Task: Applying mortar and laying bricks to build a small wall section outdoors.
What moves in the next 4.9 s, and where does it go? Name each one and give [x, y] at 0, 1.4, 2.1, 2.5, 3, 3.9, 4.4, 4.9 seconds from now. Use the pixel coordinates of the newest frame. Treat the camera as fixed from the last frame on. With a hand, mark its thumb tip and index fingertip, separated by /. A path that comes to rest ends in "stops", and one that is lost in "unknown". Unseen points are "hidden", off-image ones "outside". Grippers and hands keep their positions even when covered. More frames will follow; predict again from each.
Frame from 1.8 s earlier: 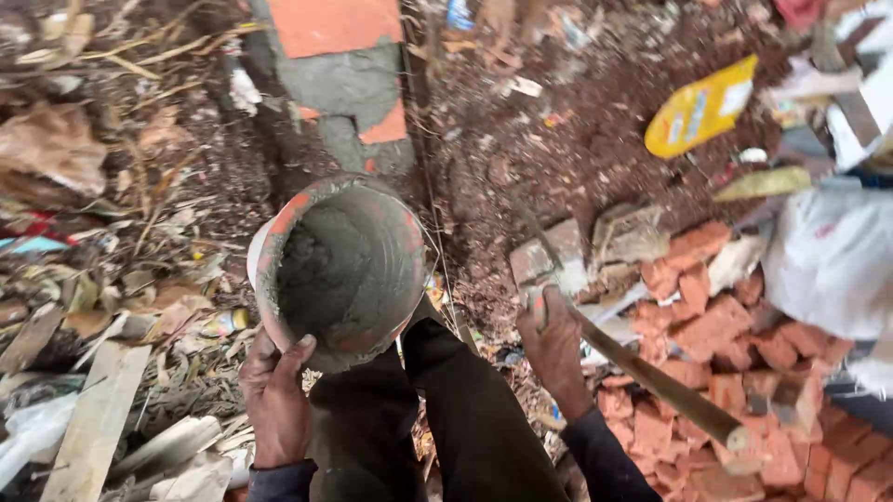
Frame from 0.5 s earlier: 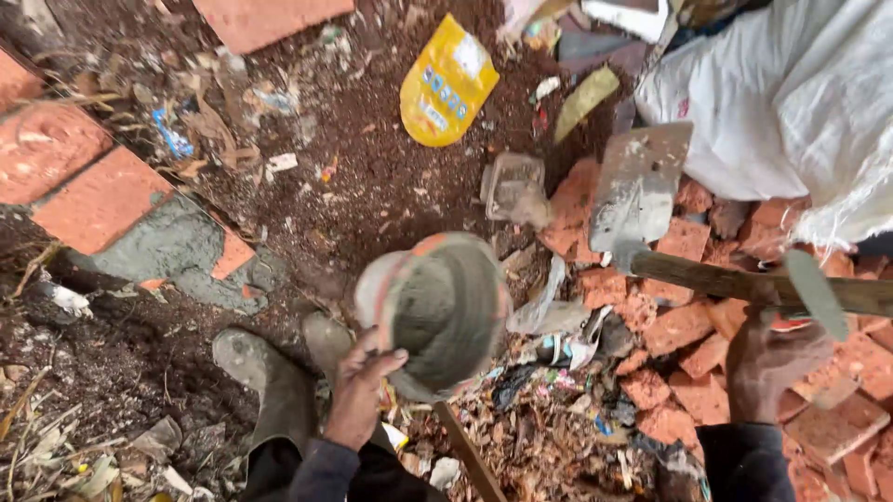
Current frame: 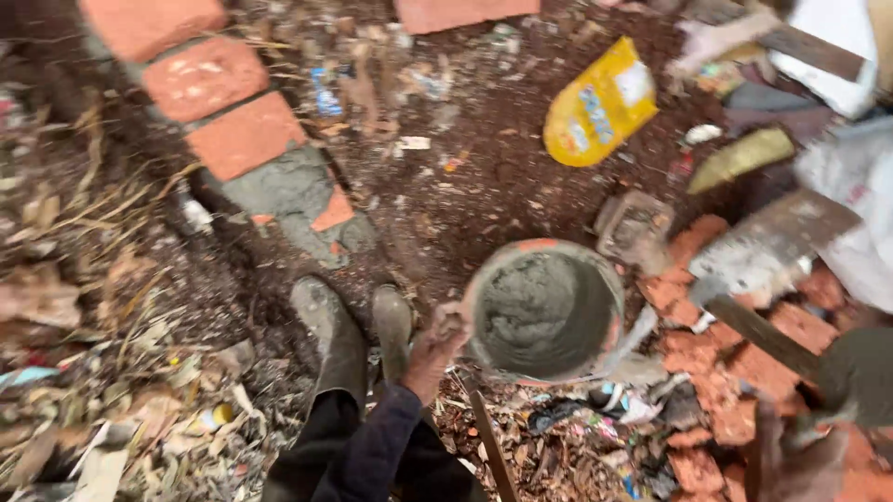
mortar bucket: [541, 312] [323, 307] [323, 307] [323, 307] [323, 307] [323, 307] [444, 400] [345, 361]
mason's trowel: [851, 388] hidden hidden [438, 312] [438, 312] [438, 312] hidden hidden
red brick: hidden [242, 240] [258, 303] [280, 281] [280, 281] [269, 279] stops
left hand: [465, 332]/[465, 317] [293, 384]/[284, 369] [260, 407]/[259, 386] [243, 389]/[230, 371] [270, 317]/[250, 284] [296, 340]/[306, 324] [397, 400]/[395, 383] [368, 401]/[372, 388]
right hand: [765, 408]/[787, 417] [227, 289]/[165, 234] [250, 321]/[199, 296] [284, 307]/[246, 280] [276, 311]/[252, 271] [337, 366]/[337, 347] unknown

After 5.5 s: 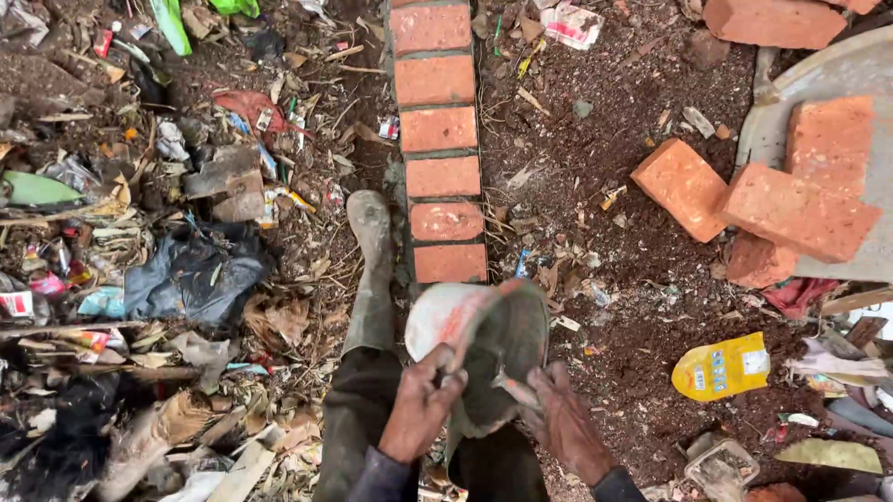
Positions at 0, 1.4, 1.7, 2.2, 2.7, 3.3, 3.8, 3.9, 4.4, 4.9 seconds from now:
mortar bucket: [481, 349] [674, 228] [655, 206] stops
mason's trowel: [505, 383] [700, 255] [633, 234] [473, 67] [465, 81] [479, 102] [466, 93] [462, 94] [462, 10] outside
left hand: [461, 381]/[446, 387] [615, 182]/[620, 178] [567, 156]/[576, 153] [423, 93]/[421, 87] [410, 82]/[408, 85] [412, 81]/[415, 90] [426, 49]/[423, 44] [428, 48]/[427, 46] [427, 97]/[433, 99] [449, 132]/[451, 133]
right hand: [526, 401]/[531, 384] [681, 299]/[672, 295] [622, 282]/[612, 278] [497, 89]/[498, 75] [476, 101]/[481, 96] [484, 122]/[490, 115] [465, 117]/[469, 118] [459, 116]/[459, 121] [476, 32]/[472, 39] [488, 29]/[488, 29]

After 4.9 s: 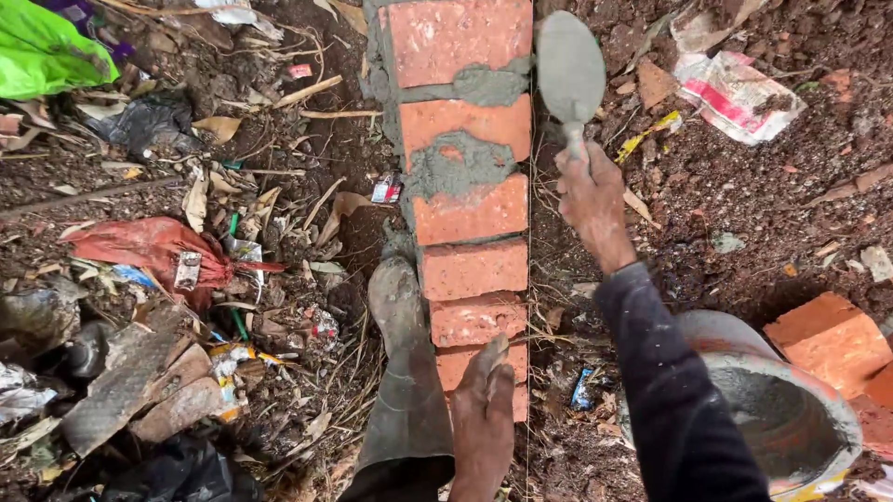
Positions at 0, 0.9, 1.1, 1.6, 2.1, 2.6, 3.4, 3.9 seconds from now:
mason's trowel: [572, 84] [446, 118] [508, 118] [519, 170] [417, 214] [536, 218] [535, 192] [584, 303]
left hand: [507, 371]/[500, 343] [492, 352]/[485, 323] [487, 348]/[477, 321] [480, 344]/[476, 317] [453, 354]/[447, 327] [472, 244]/[457, 204] [453, 291]/[444, 267] [433, 359]/[458, 335]
right hand: [561, 161]/[557, 152] [482, 181]/[484, 172] [525, 164]/[518, 169] [529, 229]/[523, 234] [460, 257]/[449, 263] [553, 260]/[534, 276] [531, 257]/[535, 255] [577, 391]/[600, 369]

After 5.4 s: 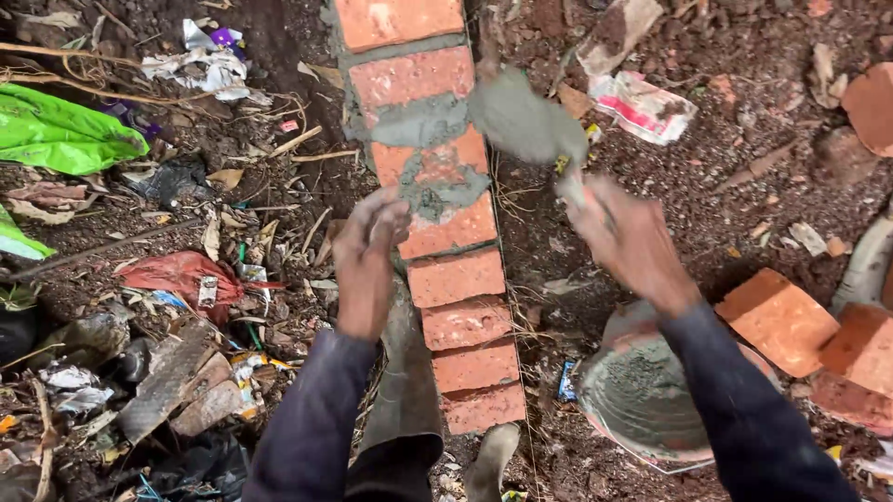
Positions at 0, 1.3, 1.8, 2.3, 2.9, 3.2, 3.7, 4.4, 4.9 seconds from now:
mortar bucket: [656, 390] [656, 390] [656, 390] [656, 390] [656, 390] [656, 390] [656, 390] [656, 390] [799, 412]
mason's trowel: [533, 128] [411, 21] [433, 33] [366, 62] outside outside outside [741, 382] [695, 400]
left hand: [388, 212]/[396, 193] [345, 16]/[349, 34] [340, 6]/[349, 11] [333, 15]/[360, 47] [424, 253]/[419, 237] [415, 250]/[409, 234] [323, 254]/[311, 239] [578, 322]/[577, 297] [656, 396]/[659, 390]
right hand: [576, 210]/[571, 190] [443, 87]/[448, 59] [433, 89]/[430, 95] [383, 100]/[377, 109] outside [396, 1]/outside [328, 20]/[314, 31] [743, 470]/[746, 465] [680, 444]/[675, 421]

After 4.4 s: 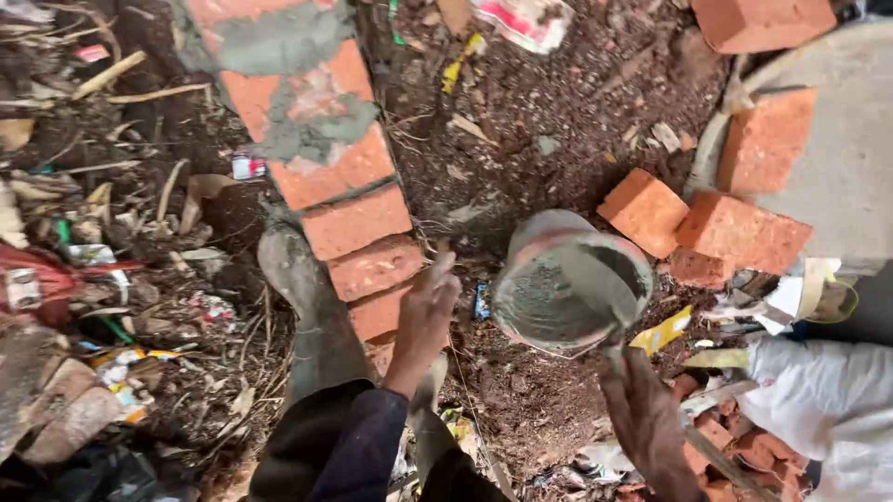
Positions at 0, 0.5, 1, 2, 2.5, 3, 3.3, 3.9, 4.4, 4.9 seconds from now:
mortar bucket: [569, 283] [610, 298] [249, 193] stops
mason's trowel: [600, 290] [572, 317] [532, 291] outside outside outside outside [635, 263] [552, 269] [445, 205]
left hand: [445, 278]/[442, 254] [537, 325]/[539, 318] [476, 288]/[469, 267] [339, 204]/[347, 182] [347, 202]/[345, 183] [343, 192]/[340, 174] [319, 185]/[318, 167] [473, 259]/[472, 244] [497, 290]/[495, 265] [400, 253]/[403, 239]
right hand: [614, 365]/[617, 360] [568, 360]/[561, 341] [559, 290]/[539, 279] outside outside outside outside [650, 340]/[647, 340] [551, 331]/[542, 327] [502, 257]/[475, 258]

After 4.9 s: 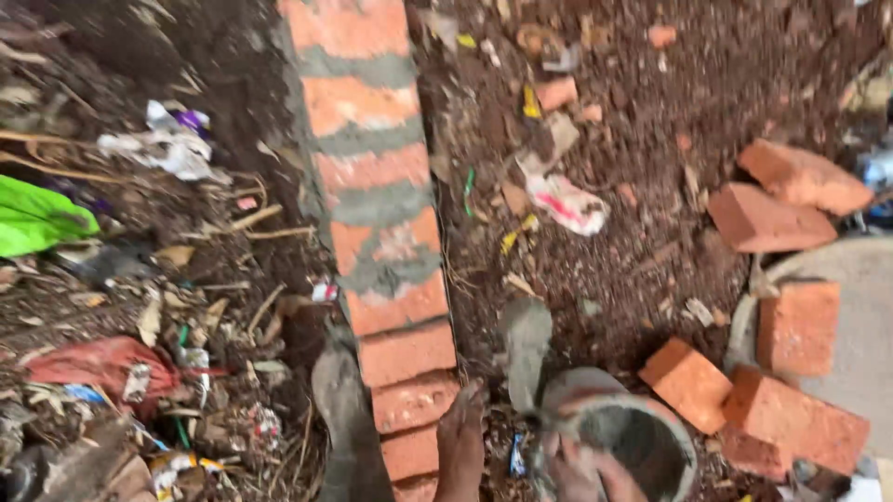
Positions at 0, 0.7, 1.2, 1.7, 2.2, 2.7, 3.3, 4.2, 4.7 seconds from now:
mortar bucket: [624, 439] [624, 439] [624, 439] [624, 439] [624, 439] [624, 439] [624, 439] [634, 453] [454, 471]
mason's trowel: [527, 360] outside [352, 15] [355, 204] [375, 265] [378, 322] [395, 336] [634, 481] outside
left hand: [474, 393]/[477, 379] [406, 339]/[410, 321] [397, 334]/[398, 313] [384, 326]/[386, 305] [385, 349]/[384, 328] [395, 376]/[395, 352] [405, 396]/[404, 379] outside outside
right hand: [579, 424]/[550, 417] [372, 58]/[380, 34] [371, 54]/[368, 44] [407, 232]/[391, 213] [427, 294]/[414, 270] [430, 348]/[414, 329] [429, 383]/[421, 373] outside/[652, 501] outside

